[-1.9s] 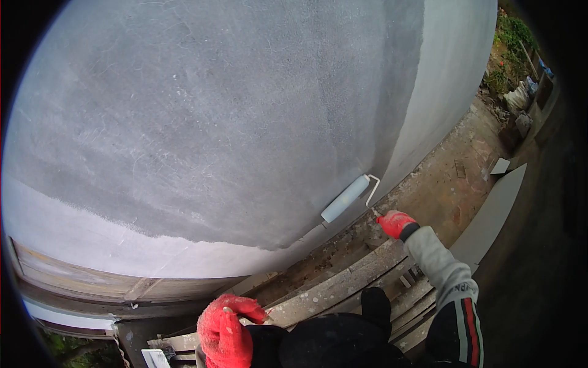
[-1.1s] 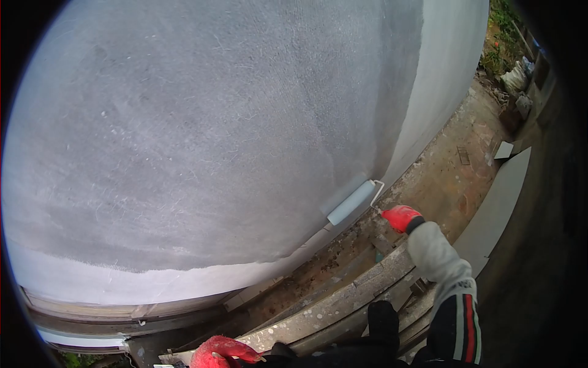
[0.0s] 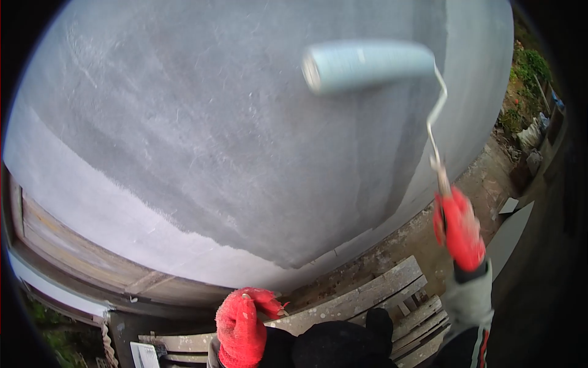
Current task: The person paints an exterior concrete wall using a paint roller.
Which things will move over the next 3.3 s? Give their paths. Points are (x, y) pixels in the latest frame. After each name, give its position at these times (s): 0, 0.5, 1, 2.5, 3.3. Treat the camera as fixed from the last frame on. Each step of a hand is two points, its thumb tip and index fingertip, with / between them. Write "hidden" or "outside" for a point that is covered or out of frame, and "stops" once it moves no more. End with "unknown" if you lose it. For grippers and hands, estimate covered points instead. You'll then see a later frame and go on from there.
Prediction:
paint roller with light blue sleeve: (372, 66) (345, 243) (335, 236) (380, 230) (373, 221)
left hand: (241, 297)/(266, 299) (206, 312)/(235, 308) (197, 304)/(228, 305) (272, 244)/(286, 250) (287, 239)/(297, 249)
right hand: (446, 196)/(440, 209) (379, 265)/(385, 268) (363, 263)/(368, 266) (399, 243)/(401, 246) (395, 234)/(400, 244)

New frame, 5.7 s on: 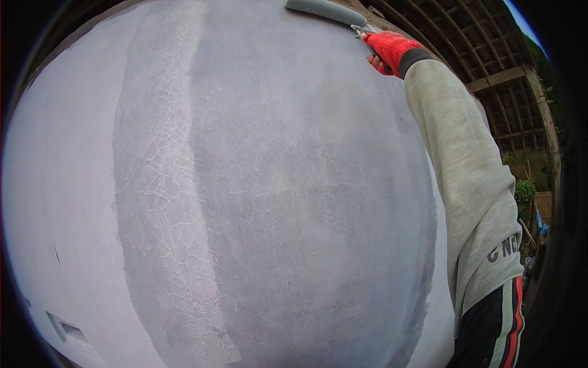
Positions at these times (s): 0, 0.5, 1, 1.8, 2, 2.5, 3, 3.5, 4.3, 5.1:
paint roller with light blue sleeve: hidden hidden (429, 72) outside outside outside outside outside (361, 358) (302, 71)

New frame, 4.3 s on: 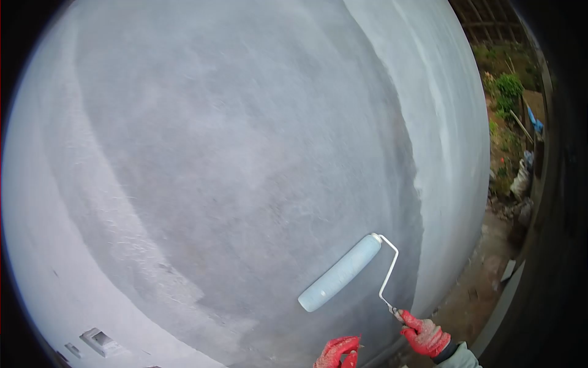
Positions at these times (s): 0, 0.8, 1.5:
paint roller with light blue sleeve: (342, 271) (115, 13) hidden
left hand: (349, 352)/(349, 342) (235, 347)/(223, 329) (152, 322)/(135, 299)
right hand: (404, 332)/(402, 313) (189, 24)/(205, 23) outside

